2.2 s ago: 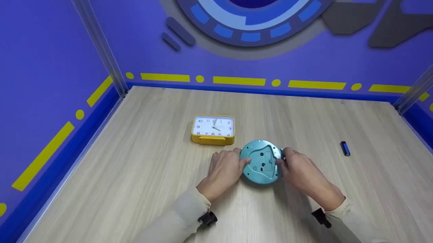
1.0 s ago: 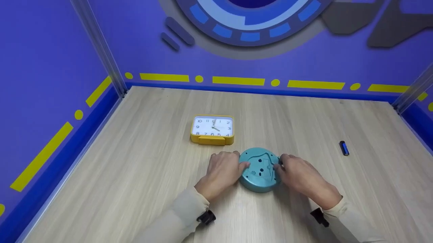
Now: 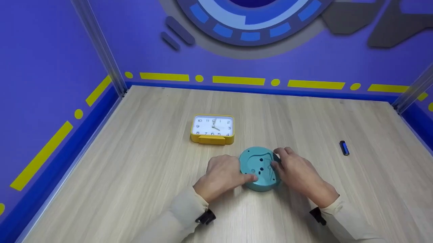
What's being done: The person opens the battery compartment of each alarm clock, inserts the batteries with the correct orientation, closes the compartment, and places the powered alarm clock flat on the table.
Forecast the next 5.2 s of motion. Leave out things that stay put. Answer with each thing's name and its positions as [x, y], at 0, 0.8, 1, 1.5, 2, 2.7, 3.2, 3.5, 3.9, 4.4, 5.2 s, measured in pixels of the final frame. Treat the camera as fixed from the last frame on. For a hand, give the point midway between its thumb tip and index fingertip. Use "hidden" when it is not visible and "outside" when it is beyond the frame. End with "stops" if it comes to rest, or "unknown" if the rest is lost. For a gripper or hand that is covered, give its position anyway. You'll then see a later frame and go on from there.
left hand: [248, 179] [246, 170] [247, 169] [246, 166] stops
right hand: [276, 161] [277, 162] [278, 166] [277, 166] [277, 173] [266, 170] stops

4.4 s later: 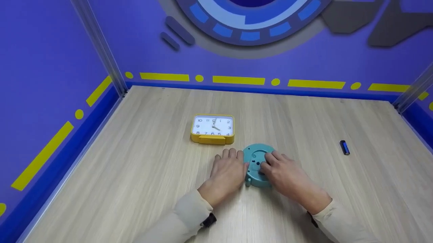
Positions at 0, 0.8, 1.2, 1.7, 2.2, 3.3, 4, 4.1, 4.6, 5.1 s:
teal battery cover: [260, 169] [260, 166] [260, 166] [260, 165] [260, 164] [285, 148] [291, 152] stops
right hand: [267, 172] [267, 170] [264, 170] [264, 170] [266, 169] [291, 151] [297, 154] [297, 155] [297, 159] [296, 159]

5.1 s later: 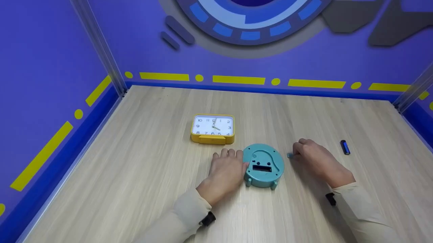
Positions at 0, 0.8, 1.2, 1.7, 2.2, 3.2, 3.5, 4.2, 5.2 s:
right hand: [296, 159] [304, 150] [320, 142] [333, 140] [341, 141] [349, 152] stops

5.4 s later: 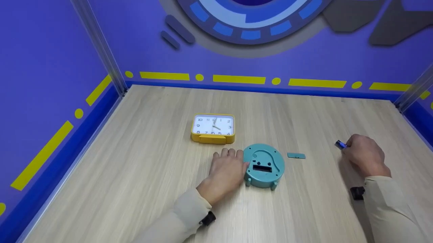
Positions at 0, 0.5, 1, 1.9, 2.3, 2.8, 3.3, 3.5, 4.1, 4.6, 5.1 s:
blue and black battery: [342, 145] [340, 141] [337, 138] [328, 137] [323, 137] [317, 138] [313, 139] [311, 140] [307, 142] [302, 144] [299, 146]
right hand: [350, 154] [348, 148] [343, 144] [333, 142] [327, 143] [322, 144] [318, 145] [317, 146] [312, 148] [308, 150] [305, 151]

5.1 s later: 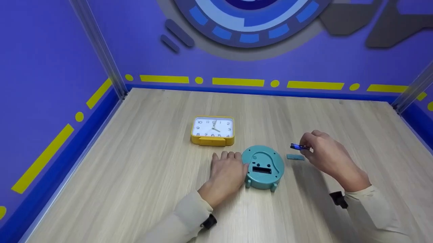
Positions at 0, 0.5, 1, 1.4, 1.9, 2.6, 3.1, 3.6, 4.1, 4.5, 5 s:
blue and black battery: [298, 147] [297, 148] [295, 148] [292, 151] [285, 156] [276, 162] [272, 166] [269, 168] [267, 169] [265, 169] [262, 169]
right hand: [304, 153] [303, 153] [300, 154] [297, 157] [290, 161] [281, 166] [277, 169] [274, 172] [271, 172] stops

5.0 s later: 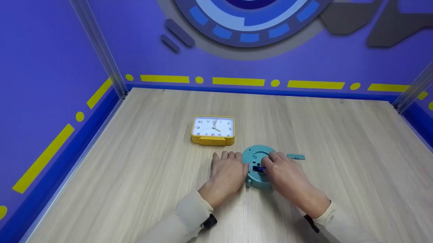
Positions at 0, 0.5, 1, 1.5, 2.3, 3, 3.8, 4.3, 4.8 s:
right hand: [268, 170] [271, 172] [274, 172] [273, 173] [282, 174] [280, 170] stops

